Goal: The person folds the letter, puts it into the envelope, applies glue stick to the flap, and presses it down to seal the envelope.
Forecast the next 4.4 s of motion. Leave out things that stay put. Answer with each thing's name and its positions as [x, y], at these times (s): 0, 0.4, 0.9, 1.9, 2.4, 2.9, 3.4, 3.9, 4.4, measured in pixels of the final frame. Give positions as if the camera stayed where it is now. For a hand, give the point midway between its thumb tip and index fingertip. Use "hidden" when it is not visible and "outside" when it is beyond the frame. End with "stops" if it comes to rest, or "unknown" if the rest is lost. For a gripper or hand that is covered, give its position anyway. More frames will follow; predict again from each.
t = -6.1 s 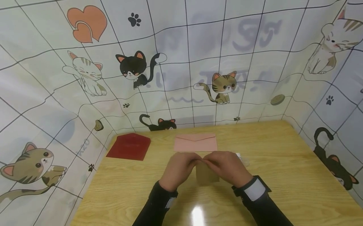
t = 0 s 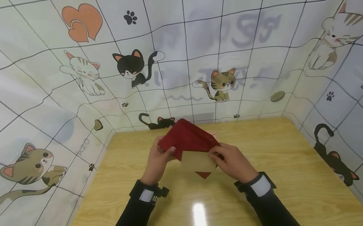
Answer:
folded brown paper letter: [199, 161] [201, 156] [200, 156] [208, 137] [219, 130] [212, 132] [205, 136] [200, 138] [198, 140]
dark red envelope: [189, 144] [193, 141] [192, 140] [194, 148] [195, 148] [190, 144] [188, 142] [190, 143] [190, 145]
left hand: [175, 143] [185, 147] [188, 147] [190, 152] [189, 152] [186, 150] stops
right hand: [211, 157] [214, 153] [213, 154] [225, 141] [229, 137] [223, 140] [219, 144] [213, 145] [209, 148]

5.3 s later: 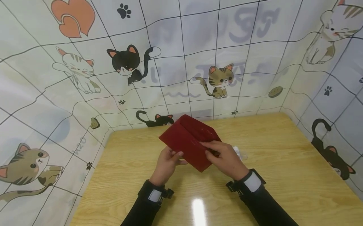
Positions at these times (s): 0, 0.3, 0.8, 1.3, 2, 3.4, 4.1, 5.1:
dark red envelope: [190, 143] [185, 141] [182, 139] [191, 143] [196, 164] [197, 169] stops
white glue stick: [238, 153] [238, 153] [238, 153] [238, 153] [238, 153] [236, 158] [208, 145] [202, 156]
left hand: [186, 148] [186, 146] [182, 145] [175, 156] [177, 173] [170, 171] [198, 153] [208, 154]
right hand: [205, 148] [206, 146] [205, 147] [217, 148] [219, 162] [241, 166] [217, 153] [210, 155]

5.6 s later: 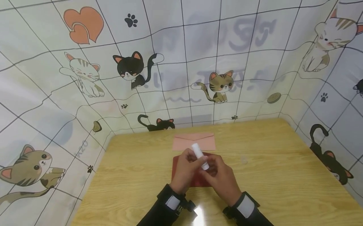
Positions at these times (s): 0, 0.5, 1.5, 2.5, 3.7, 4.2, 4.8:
white glue stick: [200, 156] [201, 155] [203, 155] [212, 152] [194, 159] [204, 158] [194, 157]
left hand: [205, 157] [207, 156] [208, 156] [204, 160] [191, 182] stops
right hand: [204, 164] [212, 161] [212, 162] [218, 153] [196, 157] [205, 156] [195, 155]

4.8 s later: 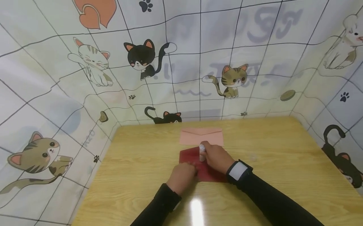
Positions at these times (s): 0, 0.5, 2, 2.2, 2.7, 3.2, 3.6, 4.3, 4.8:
white glue stick: [202, 153] [205, 153] [216, 150] [211, 153] stops
left hand: [198, 176] [198, 177] [218, 159] [217, 154] [214, 155] [213, 158] [215, 155] stops
right hand: [203, 151] [205, 151] [227, 155] [219, 160] [216, 166] [214, 167] [219, 162] [219, 164] [218, 162]

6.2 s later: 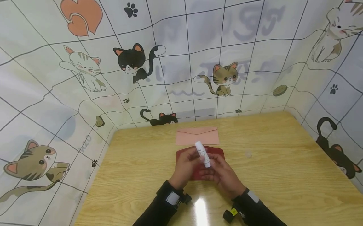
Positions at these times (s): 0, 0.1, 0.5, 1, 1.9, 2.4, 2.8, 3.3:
white glue stick: [203, 154] [203, 154] [204, 154] [204, 156] [241, 157] stops
left hand: [208, 153] [208, 153] [208, 155] [208, 158] [186, 149] [189, 150] [197, 155] [199, 165]
right hand: [210, 158] [211, 159] [212, 162] [208, 164] [248, 163] [224, 153] [209, 160] [207, 164]

